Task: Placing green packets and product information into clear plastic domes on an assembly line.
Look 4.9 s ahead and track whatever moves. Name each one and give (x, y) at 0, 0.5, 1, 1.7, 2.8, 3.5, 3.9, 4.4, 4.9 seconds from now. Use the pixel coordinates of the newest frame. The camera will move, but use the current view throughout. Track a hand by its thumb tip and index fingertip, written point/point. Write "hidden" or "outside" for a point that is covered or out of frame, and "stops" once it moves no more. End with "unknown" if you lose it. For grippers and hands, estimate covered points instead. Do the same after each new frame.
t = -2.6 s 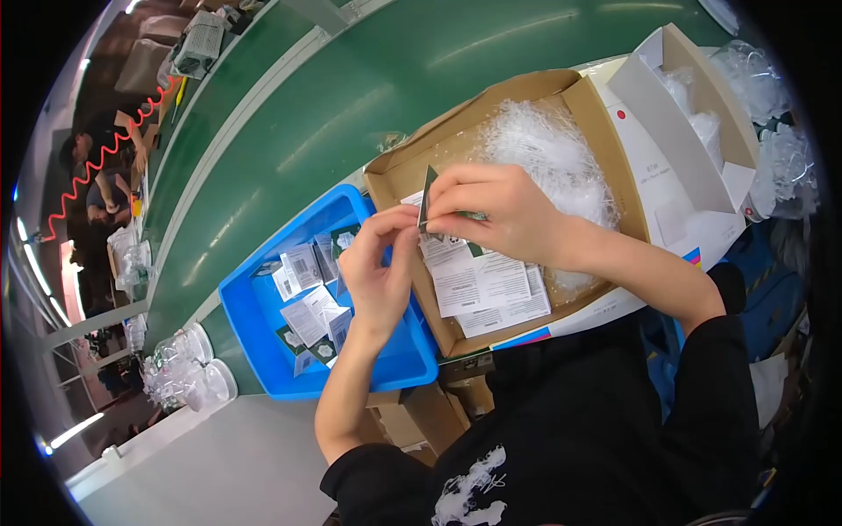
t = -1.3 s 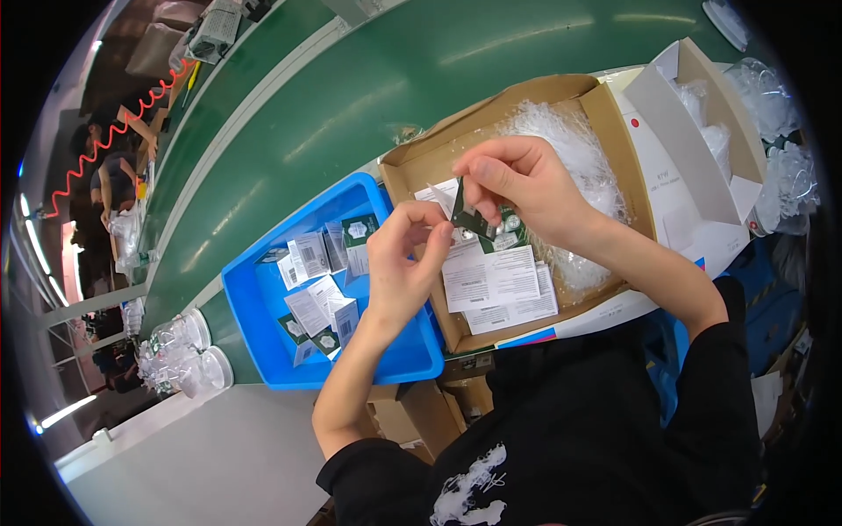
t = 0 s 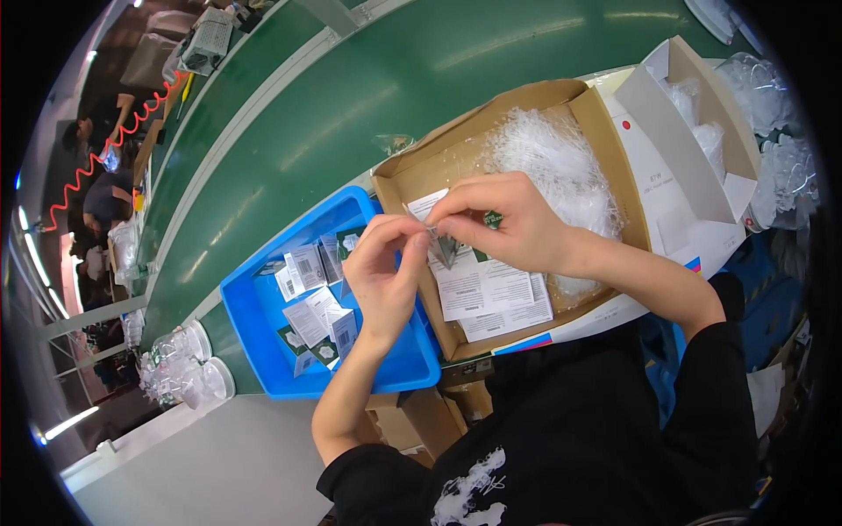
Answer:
green folded product tag: (445, 247) (457, 243) (467, 261) (465, 246) (464, 253) (459, 258) (435, 235) (450, 247) (446, 258)
left hand: (424, 237)/(421, 226) (428, 236)/(423, 229) (450, 242)/(447, 239) (453, 231)/(450, 229) (453, 235)/(450, 233) (451, 240)/(451, 235) (446, 240)/(426, 199) (444, 242)/(442, 212) (436, 243)/(429, 220)
right hand: (446, 229)/(434, 221) (445, 232)/(435, 225) (464, 236)/(463, 231) (468, 224)/(465, 216) (469, 232)/(469, 221) (471, 236)/(475, 225) (472, 223)/(475, 217) (466, 235)/(467, 228) (468, 219)/(470, 215)

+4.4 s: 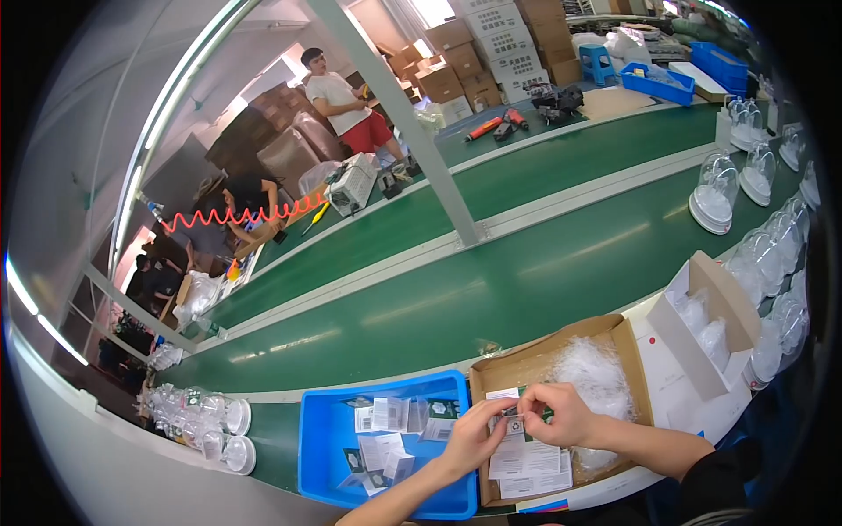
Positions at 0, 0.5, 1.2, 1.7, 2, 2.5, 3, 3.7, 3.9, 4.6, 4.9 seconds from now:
green folded product tag: (512, 423) (506, 431) (506, 434) (510, 433) (507, 435) stops
left hand: (507, 421)/(513, 400) (501, 421)/(500, 404) (501, 420)/(507, 406) (502, 420)/(509, 405) (497, 419)/(503, 406) (497, 418)/(504, 404) (496, 419)/(502, 408) stops
right hand: (525, 417)/(527, 412) (528, 407)/(530, 404) (524, 402)/(527, 398) (524, 403)/(528, 397) (520, 400)/(524, 396) (521, 400)/(525, 393) (518, 404)/(524, 398) stops

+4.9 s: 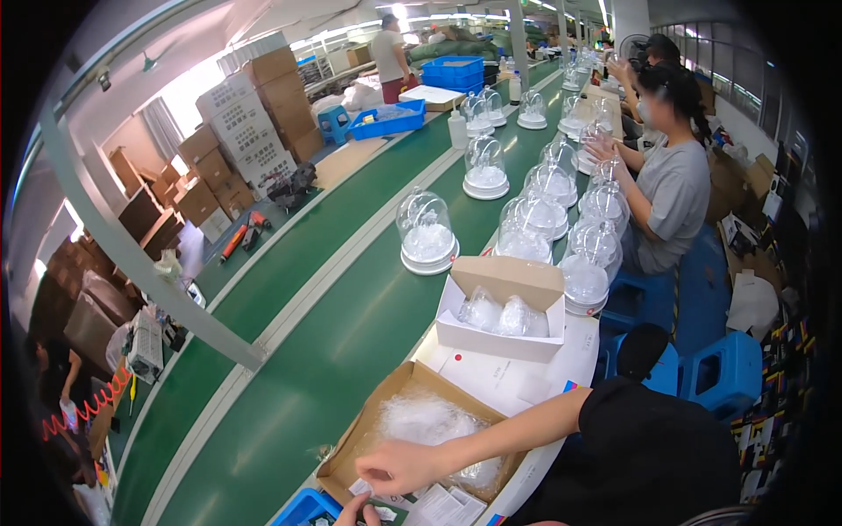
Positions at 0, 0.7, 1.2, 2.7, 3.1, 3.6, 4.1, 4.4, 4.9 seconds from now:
left hand: (369, 507)/(366, 495) (372, 506)/(367, 496) (384, 497)/(379, 486) (386, 499)/(385, 489) (387, 500)/(386, 490) (386, 501)/(385, 491) (377, 506)/(379, 498) (366, 507)/(367, 502) (367, 507)/(367, 499)
right hand: (376, 487)/(378, 479) (378, 492)/(382, 482) (390, 469)/(391, 468) (389, 479)/(390, 475) (390, 477)/(388, 474) (390, 479)/(389, 477) (381, 487)/(380, 479) (377, 490)/(378, 483) (374, 494)/(374, 486)

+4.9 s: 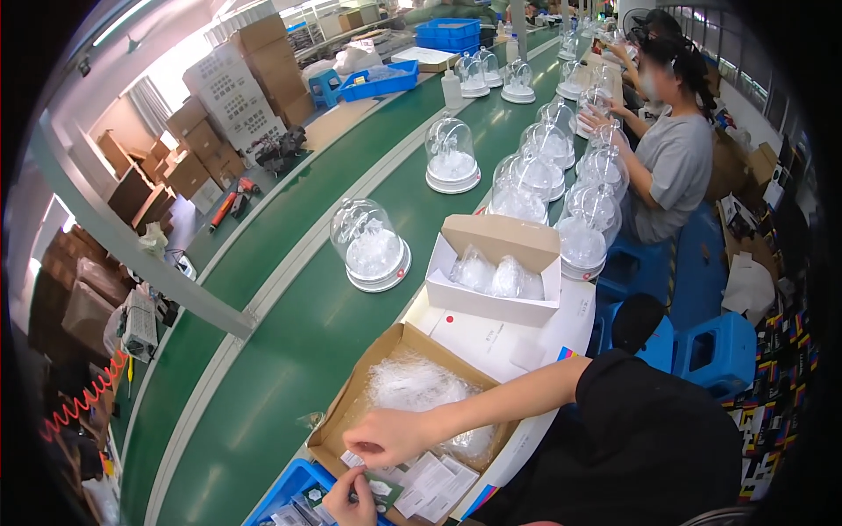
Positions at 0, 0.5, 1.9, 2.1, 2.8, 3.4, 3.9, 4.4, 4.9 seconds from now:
green folded product tag: (382, 492) (400, 471) (331, 262) (325, 266) (311, 272) (336, 262) (306, 306) (173, 420) hidden
clear dome with white base: (370, 245) (370, 245) (370, 245) (370, 245) (370, 245) (370, 245) (301, 319) (195, 385) (196, 322)
left hand: (360, 474)/(360, 466) (378, 465)/(378, 460) (324, 232)/(319, 222) (318, 238)/(315, 226) (304, 250)/(306, 239) (322, 244)/(318, 239) (303, 266)/(296, 253) (148, 396)/(154, 397) (170, 308)/(164, 310)
right hand: (366, 460)/(366, 452) (404, 443)/(399, 435) (323, 223)/(336, 226) (320, 229)/(333, 232) (308, 243)/(323, 241) (318, 236)/(324, 246) (320, 230)/(324, 240) (333, 292)/(331, 263) (328, 298)/(324, 272)

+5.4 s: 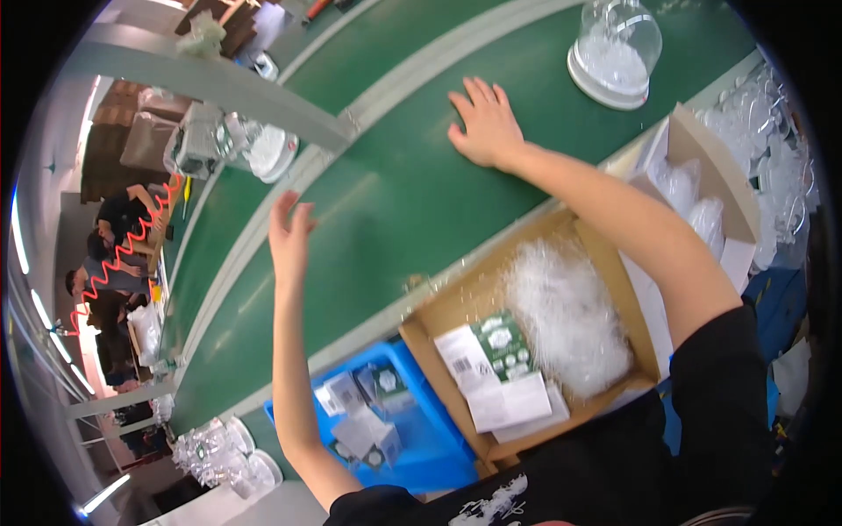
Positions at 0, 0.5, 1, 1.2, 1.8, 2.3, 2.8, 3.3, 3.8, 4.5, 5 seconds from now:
green folded product tag: (388, 387) (388, 387) (388, 387) (392, 387) (364, 375) (368, 389) (415, 376) (443, 365) (438, 369) (461, 390) (464, 449)
left hand: (300, 210)/(287, 197) (369, 374)/(362, 379) (401, 387)/(376, 368) (397, 379)/(385, 366) (354, 353)/(347, 343) (359, 369)/(348, 352) (406, 365)/(408, 360) (428, 367)/(442, 363) (433, 363)/(432, 346) (432, 372)/(433, 360) (449, 411)/(463, 411)
right hand: (451, 123)/(451, 90) (440, 115)/(437, 85) (435, 117)/(433, 91) (424, 177)/(415, 158) (477, 300)/(484, 294) (459, 320)/(464, 316) (450, 319)/(451, 314) (453, 346)/(452, 344) (457, 370)/(460, 367) (462, 338)/(464, 338) (454, 400)/(436, 397)

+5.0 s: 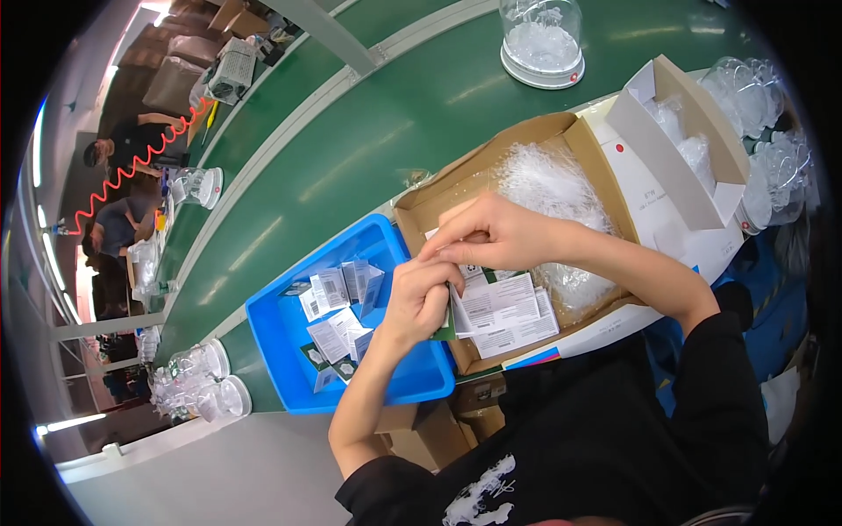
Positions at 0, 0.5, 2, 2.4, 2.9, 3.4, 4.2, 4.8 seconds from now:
green folded product tag: (450, 313) (437, 312) (464, 204) (474, 96) (476, 33) (467, 50) (449, 62) (397, 19)
clear dome with white base: (542, 42) (542, 42) (542, 42) (542, 42) (542, 42) (542, 42) (542, 42) (467, 0)
left hand: (440, 286)/(454, 290) (427, 286)/(442, 291) (450, 189)/(443, 159) (458, 77)/(445, 58) (455, 6)/outside (454, 22)/(450, 7) (453, 24)/(449, 17) outside
right hand: (446, 259)/(428, 257) (449, 260)/(446, 256) (481, 142)/(481, 137) (489, 52)/(487, 56) outside (475, 12)/(476, 15) (460, 21)/(464, 32) (541, 57)/(550, 66)

